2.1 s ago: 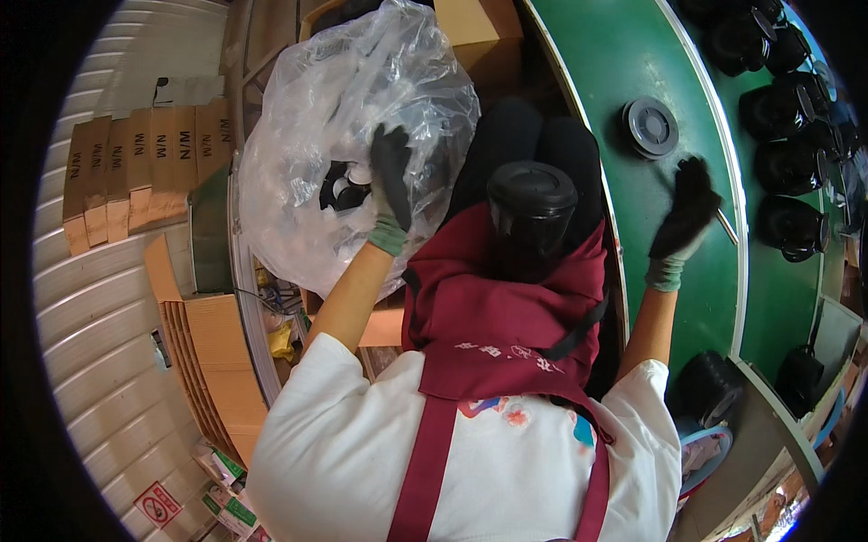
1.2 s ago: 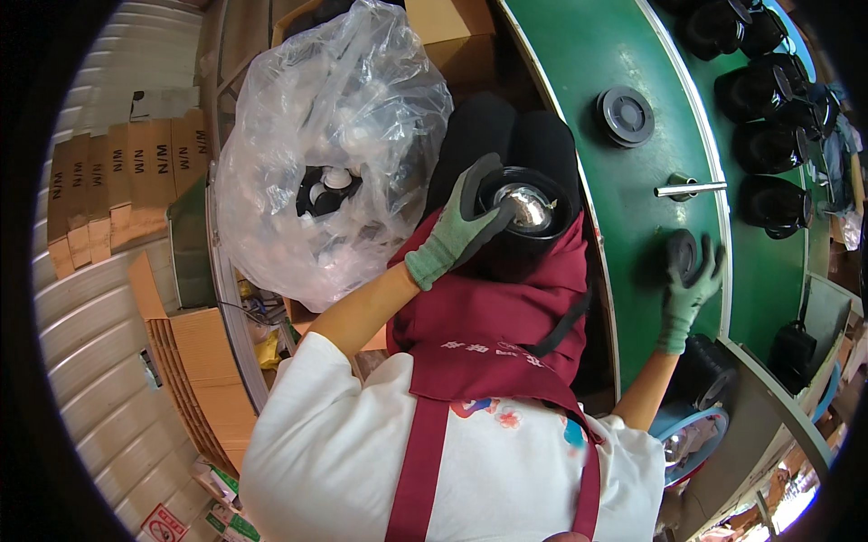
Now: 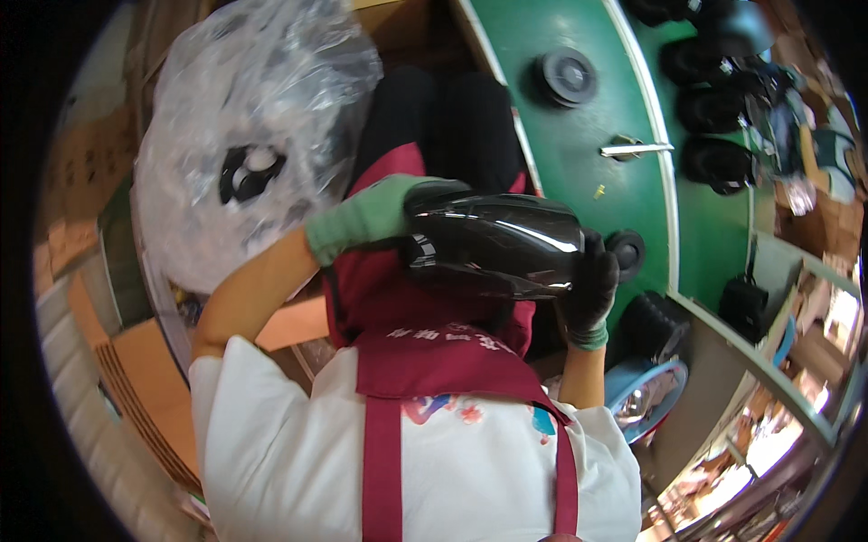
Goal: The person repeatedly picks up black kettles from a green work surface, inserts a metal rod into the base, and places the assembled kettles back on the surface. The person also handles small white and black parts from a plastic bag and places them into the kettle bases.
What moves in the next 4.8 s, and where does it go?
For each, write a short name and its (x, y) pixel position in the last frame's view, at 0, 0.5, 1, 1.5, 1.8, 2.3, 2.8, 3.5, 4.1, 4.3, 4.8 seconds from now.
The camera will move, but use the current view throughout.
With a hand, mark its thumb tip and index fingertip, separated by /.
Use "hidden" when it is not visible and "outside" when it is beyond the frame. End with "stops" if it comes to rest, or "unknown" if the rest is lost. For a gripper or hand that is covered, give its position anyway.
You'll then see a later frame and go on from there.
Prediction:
glossy black kettle: (495, 245) (458, 213) (460, 220) (479, 224) (478, 221) (468, 215) (461, 229) (456, 213) (463, 207) (471, 222) (476, 215)
round black base cap: (624, 255) (622, 246) (601, 235) (598, 224) (582, 222) (579, 213) (554, 214) (549, 189) (562, 188) (552, 201) (567, 204)
left hand: (447, 223)/(472, 195) (447, 220)/(464, 189) (426, 198)/(463, 184) (428, 215)/(455, 180) (440, 212)/(449, 165) (398, 190)/(452, 177) (430, 192)/(471, 178) (421, 183)/(452, 172) (408, 202)/(425, 165) (417, 207)/(436, 168) (420, 203)/(428, 159)
right hand: (578, 260)/(572, 232) (605, 242)/(645, 229) (624, 264)/(626, 170) (604, 247)/(595, 166) (600, 225)/(575, 178) (616, 293)/(646, 148) (548, 301)/(572, 156) (523, 200)/(545, 128) (630, 208)/(588, 124) (568, 152)/(511, 147) (588, 169)/(536, 145)

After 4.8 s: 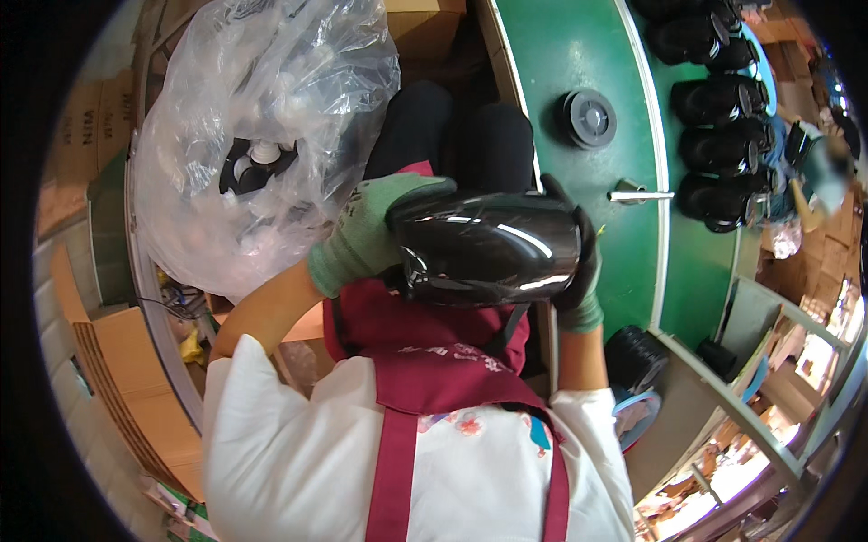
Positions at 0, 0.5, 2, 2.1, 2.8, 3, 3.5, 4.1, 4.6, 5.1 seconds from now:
glossy black kettle: (488, 248) (475, 215) (467, 221) (467, 221) (467, 221) (467, 221) (467, 221) (467, 221) (467, 221) (471, 228)
round black base cap: (580, 251) (488, 188) (478, 187) (478, 187) (478, 187) (478, 187) (478, 187) (478, 187) (478, 187) (484, 193)
metal T-handle wrench: (635, 195) (635, 195) (482, 157) (480, 160) (454, 161) (459, 162) (472, 163) (475, 156) (509, 143) (626, 193)
left hand: (434, 229)/(446, 187) (450, 253)/(467, 161) (458, 152)/(469, 136) (461, 159)/(474, 147) (445, 128)/(435, 132) (443, 198)/(426, 183) (414, 171)/(460, 151) (429, 179)/(460, 166) (471, 138)/(502, 71) (477, 233)/(474, 190)
right hand: (598, 214)/(549, 182) (509, 190)/(506, 154) (583, 114)/(554, 146) (559, 166)/(530, 172) (449, 112)/(448, 100) (420, 107)/(416, 98) (483, 162)/(499, 163) (485, 238)/(474, 213) (535, 180)/(538, 127) (614, 209)/(638, 195)

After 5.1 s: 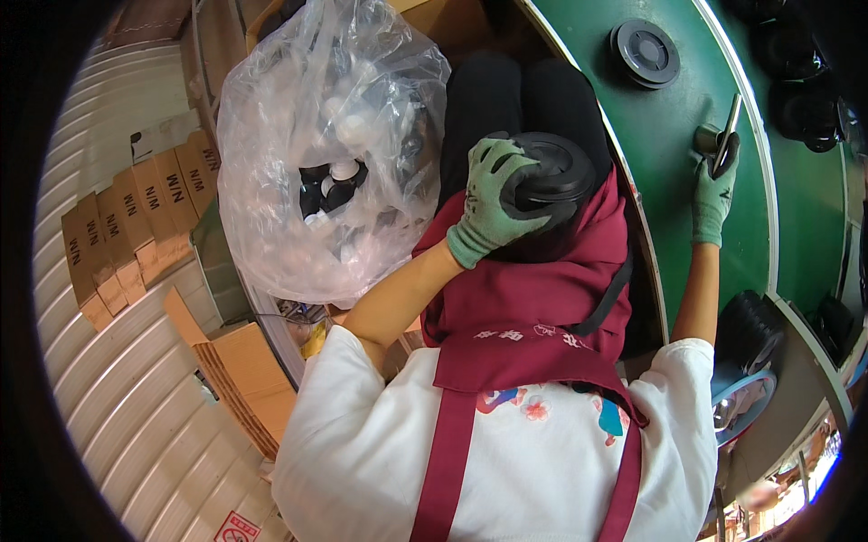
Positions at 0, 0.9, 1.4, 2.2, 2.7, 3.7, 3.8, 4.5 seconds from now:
glossy black kettle: (540, 210) (546, 201) (546, 201) (546, 201) (546, 201) (518, 193) (541, 195) (701, 152)
round black base cap: (545, 169) (558, 157) (558, 157) (558, 157) (558, 157) hidden hidden hidden
metal T-handle wrench: (719, 137) (540, 116) (531, 135) (507, 159) (539, 145) (728, 166) stops
left hand: (553, 212)/(537, 168) (540, 135)/(509, 112) (524, 147)/(501, 130) (481, 169)/(497, 144) (513, 129)/(561, 79) (413, 145)/(411, 132) (400, 154)/(395, 141) (386, 176)/(381, 153)
right hand: (710, 159)/(732, 138) (561, 116)/(542, 76) (541, 93)/(515, 72) (507, 146)/(531, 133) (567, 138)/(580, 121) (596, 269)/(615, 197) (605, 262)/(620, 195) (677, 201)/(700, 197)

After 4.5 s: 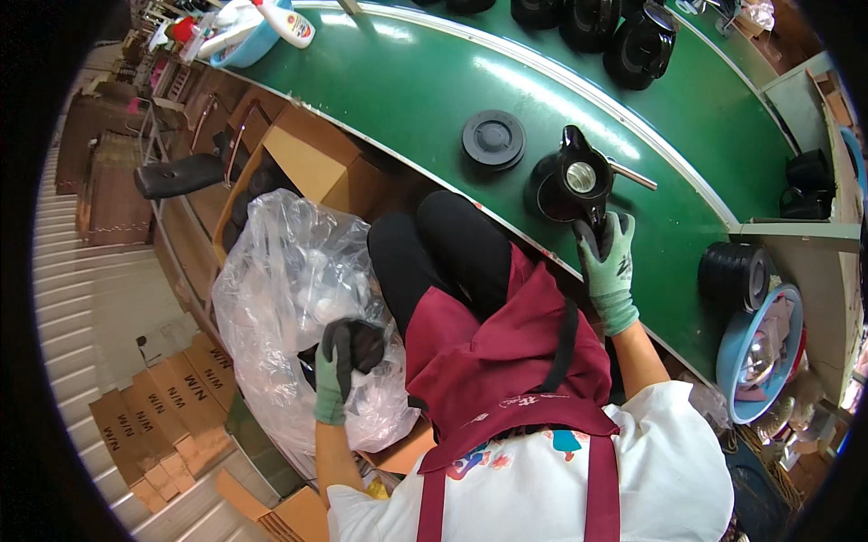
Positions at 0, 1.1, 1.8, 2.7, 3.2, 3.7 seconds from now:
glossy black kettle: (570, 184) (572, 184) (573, 183) (569, 189) (578, 238) (603, 302)
black kettle lid: (358, 344) (571, 169) (579, 168) (616, 172) (577, 225) (595, 286)
left hand: (353, 338)/(346, 321) (572, 216)/(578, 133) (574, 186)/(582, 116) (638, 171)/(628, 121) (546, 251)/(589, 236) (601, 307)/(606, 249)
right hand: (577, 236)/(594, 218) (546, 235)/(570, 215) (546, 233)/(570, 214) (551, 227)/(571, 215) (584, 257)/(580, 234) (612, 290)/(594, 263)

